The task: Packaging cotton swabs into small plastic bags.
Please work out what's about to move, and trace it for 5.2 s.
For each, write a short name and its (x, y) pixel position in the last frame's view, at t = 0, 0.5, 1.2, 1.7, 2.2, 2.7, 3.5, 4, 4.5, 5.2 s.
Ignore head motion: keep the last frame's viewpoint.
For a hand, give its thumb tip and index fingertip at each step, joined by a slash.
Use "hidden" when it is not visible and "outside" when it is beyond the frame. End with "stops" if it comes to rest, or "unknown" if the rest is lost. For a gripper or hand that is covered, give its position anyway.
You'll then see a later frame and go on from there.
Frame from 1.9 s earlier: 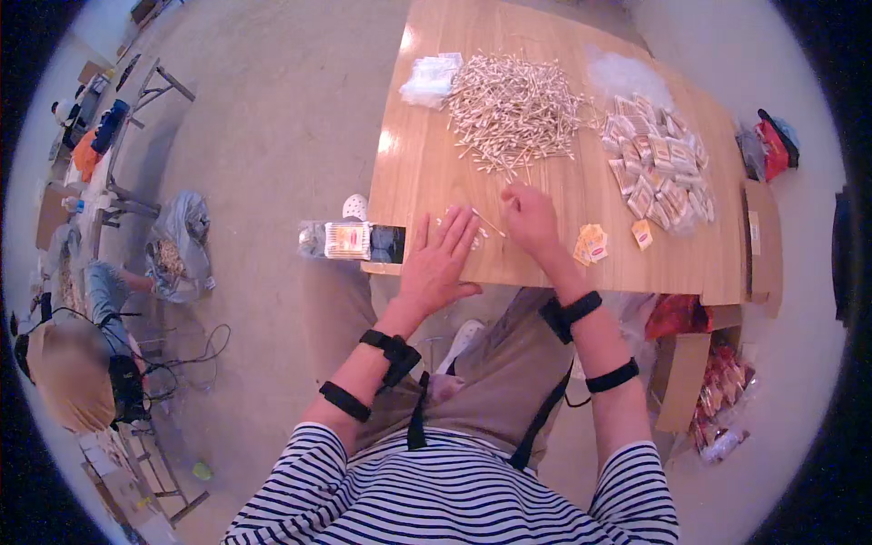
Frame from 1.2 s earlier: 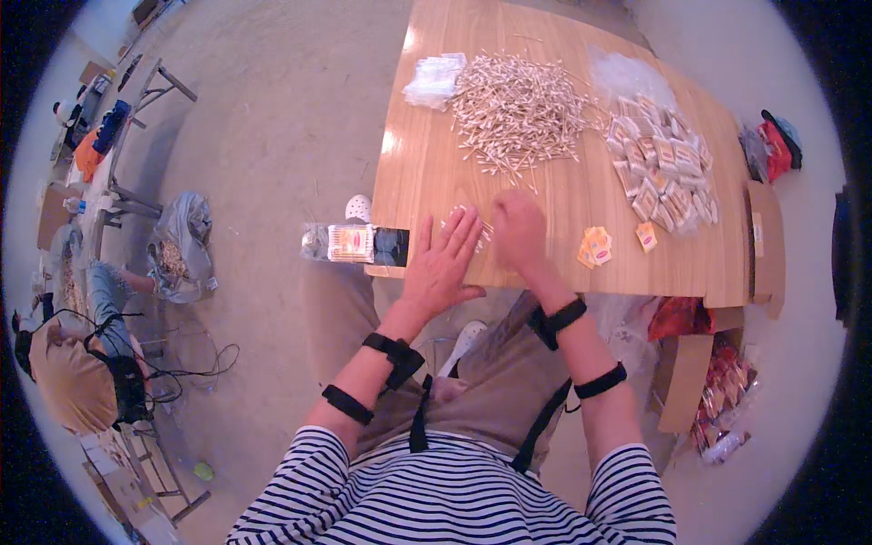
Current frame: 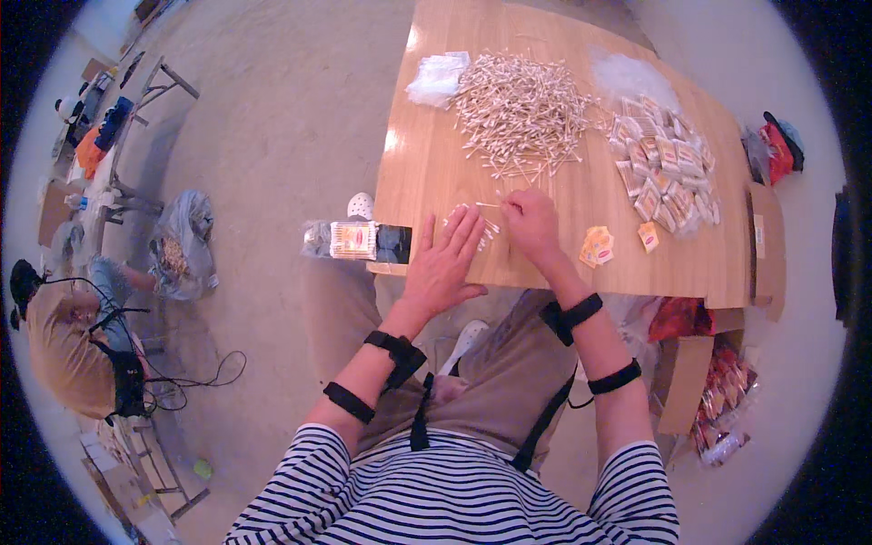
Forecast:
right hand: (505, 206)/(506, 208) (503, 202)/(507, 199) (503, 216)/(502, 203) (501, 215)/(503, 198) (492, 217)/(494, 212) (515, 197)/(519, 195) (504, 216)/(510, 216) (506, 207)/(507, 201) (489, 177)/(503, 179) (526, 178)/(527, 176)

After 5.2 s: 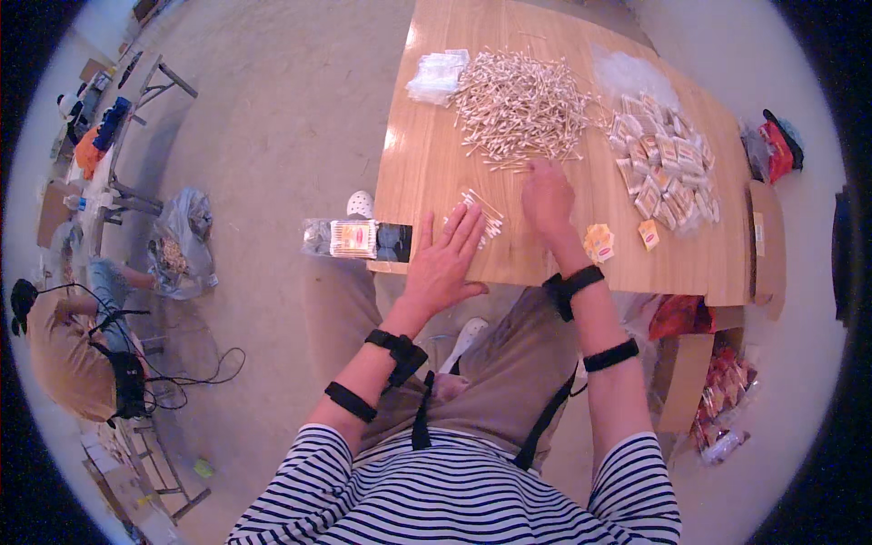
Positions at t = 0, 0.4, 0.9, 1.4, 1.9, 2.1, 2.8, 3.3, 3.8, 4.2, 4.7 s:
small bunch of wooden cotton swabs: (474, 219) (474, 219) (473, 216) (474, 228) (470, 245) (469, 245) (464, 243) (464, 242) (460, 240) stops
left hand: (482, 294)/(481, 216) (482, 294)/(480, 218) (483, 292)/(481, 217) (470, 290)/(481, 206) (459, 293)/(467, 228) (457, 284)/(464, 229) (446, 282)/(461, 212) (442, 282)/(454, 226) (448, 264)/(454, 226) (430, 297)/(431, 243) (433, 301)/(432, 252)
right hand: (529, 175)/(530, 172) (511, 187)/(509, 179) (492, 208)/(493, 201) (524, 219)/(524, 210) (480, 276)/(484, 227) (473, 284)/(474, 228) (466, 272)/(477, 217) (465, 272)/(478, 216) (463, 266)/(465, 224) stops

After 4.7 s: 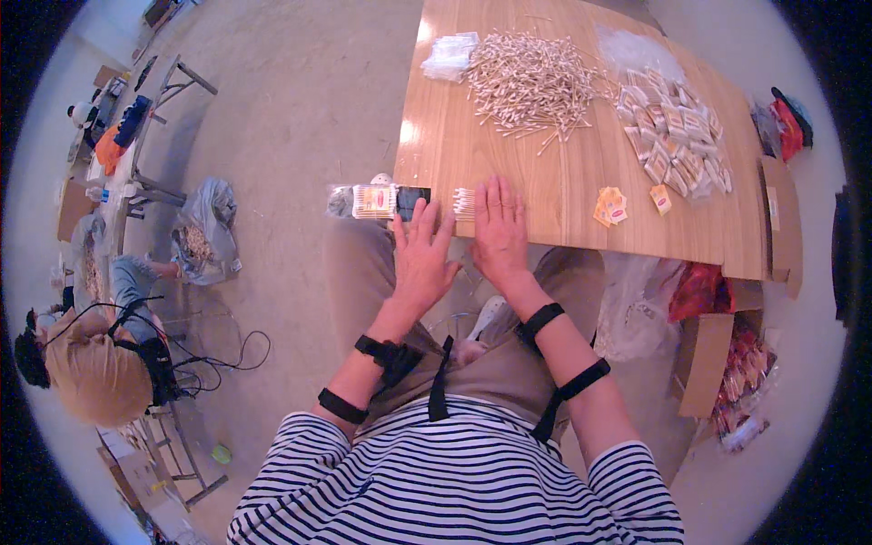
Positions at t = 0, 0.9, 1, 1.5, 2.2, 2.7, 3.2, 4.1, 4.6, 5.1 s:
left hand: (453, 266)/(451, 216) (461, 260)/(452, 205) (462, 260)/(454, 205) (464, 258)/(455, 201) (461, 256)/(453, 196) (462, 254)/(457, 195) (464, 250)/(458, 196) (459, 194)/(458, 182) (454, 162)/(450, 158) (489, 147)/(486, 146)

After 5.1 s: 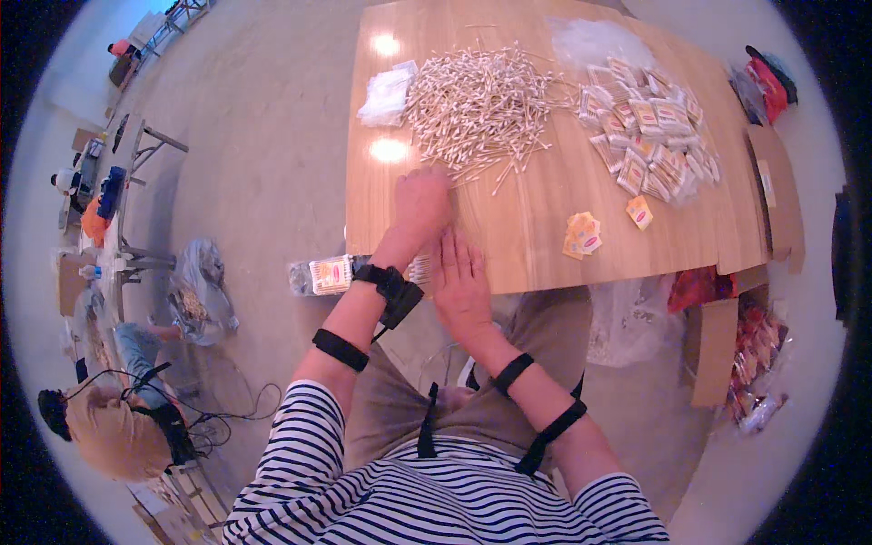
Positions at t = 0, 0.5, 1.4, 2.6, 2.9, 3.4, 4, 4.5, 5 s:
left hand: (442, 189)/(440, 187) (489, 177)/(485, 175) (403, 244)/(410, 223) (415, 312)/(399, 255) (427, 309)/(413, 242) (415, 293)/(412, 239) (413, 293)/(401, 245) (403, 289)/(401, 249) (400, 289)/(399, 250)
right hand: (440, 278)/(442, 241) (429, 286)/(432, 255) (422, 281)/(425, 241) (443, 280)/(450, 230) (458, 286)/(464, 233) (434, 287)/(427, 239) (417, 269)/(416, 239) (417, 265)/(419, 236) (427, 290)/(417, 245)

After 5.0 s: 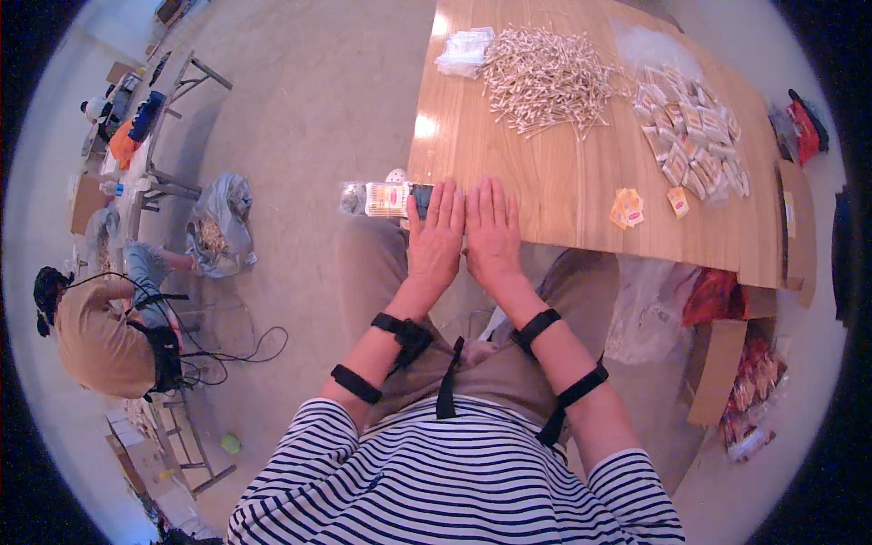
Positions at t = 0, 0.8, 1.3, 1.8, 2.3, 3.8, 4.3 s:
small clear plastic bag of swabs with orange label: (387, 199) (386, 206) (397, 206) (401, 205) stops
small bunch of wooden cotton swabs: hidden (465, 212) (442, 207) (417, 203) (416, 201) (420, 203) (411, 201)
left hand: (447, 232)/(456, 191) (364, 191)/(382, 190) (383, 190)/(392, 195) (385, 193)/(394, 198) (386, 188)/(391, 191) (370, 185)/(379, 186) (374, 185)/(380, 186)
right hand: (473, 239)/(475, 190) (475, 238)/(478, 192) (449, 242)/(455, 187) (424, 241)/(431, 186) (416, 236)/(429, 178) (432, 239)/(453, 172) (414, 240)/(433, 175)

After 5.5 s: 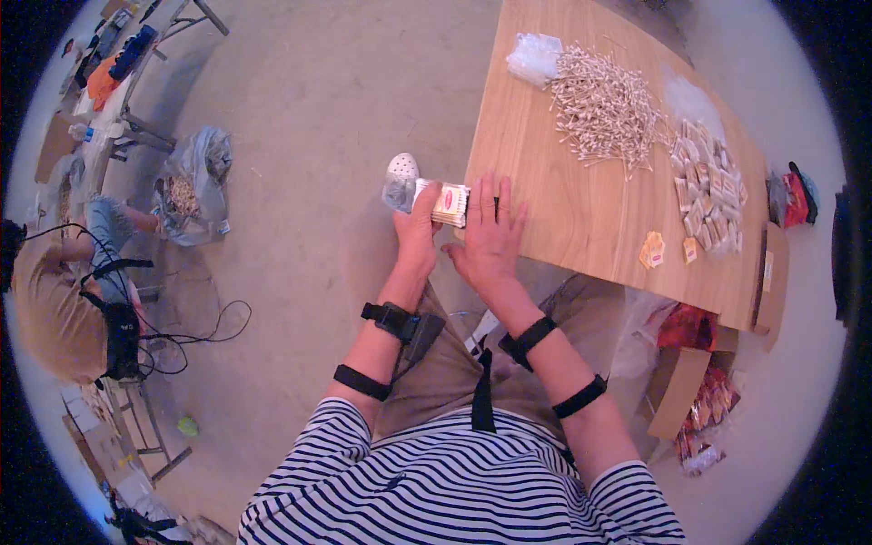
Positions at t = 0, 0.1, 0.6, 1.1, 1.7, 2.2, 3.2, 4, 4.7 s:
small clear plastic bag of swabs with orange label: (441, 202) (440, 202) (435, 199) (435, 201) (438, 201) (427, 200) (346, 198) (376, 248) (406, 240)
small bunch of wooden cotton swabs: (444, 203) (443, 204) (437, 201) (437, 201) (439, 201) (427, 200) (346, 198) (376, 248) (406, 240)
left hand: (433, 182)/(432, 185) (433, 184)/(431, 186) (440, 185)/(436, 183) (439, 187)/(437, 187) (431, 183)/(428, 180) (437, 185)/(434, 183) (361, 185)/(366, 177) (398, 237)/(418, 231) (412, 208)/(430, 211)
right hand: (450, 247)/(481, 180) (448, 249)/(477, 181) (450, 235)/(470, 175) (451, 262)/(471, 203) (455, 245)/(474, 185) (445, 230)/(463, 185) (383, 217)/(377, 174) (418, 240)/(429, 245) (457, 278)/(460, 276)

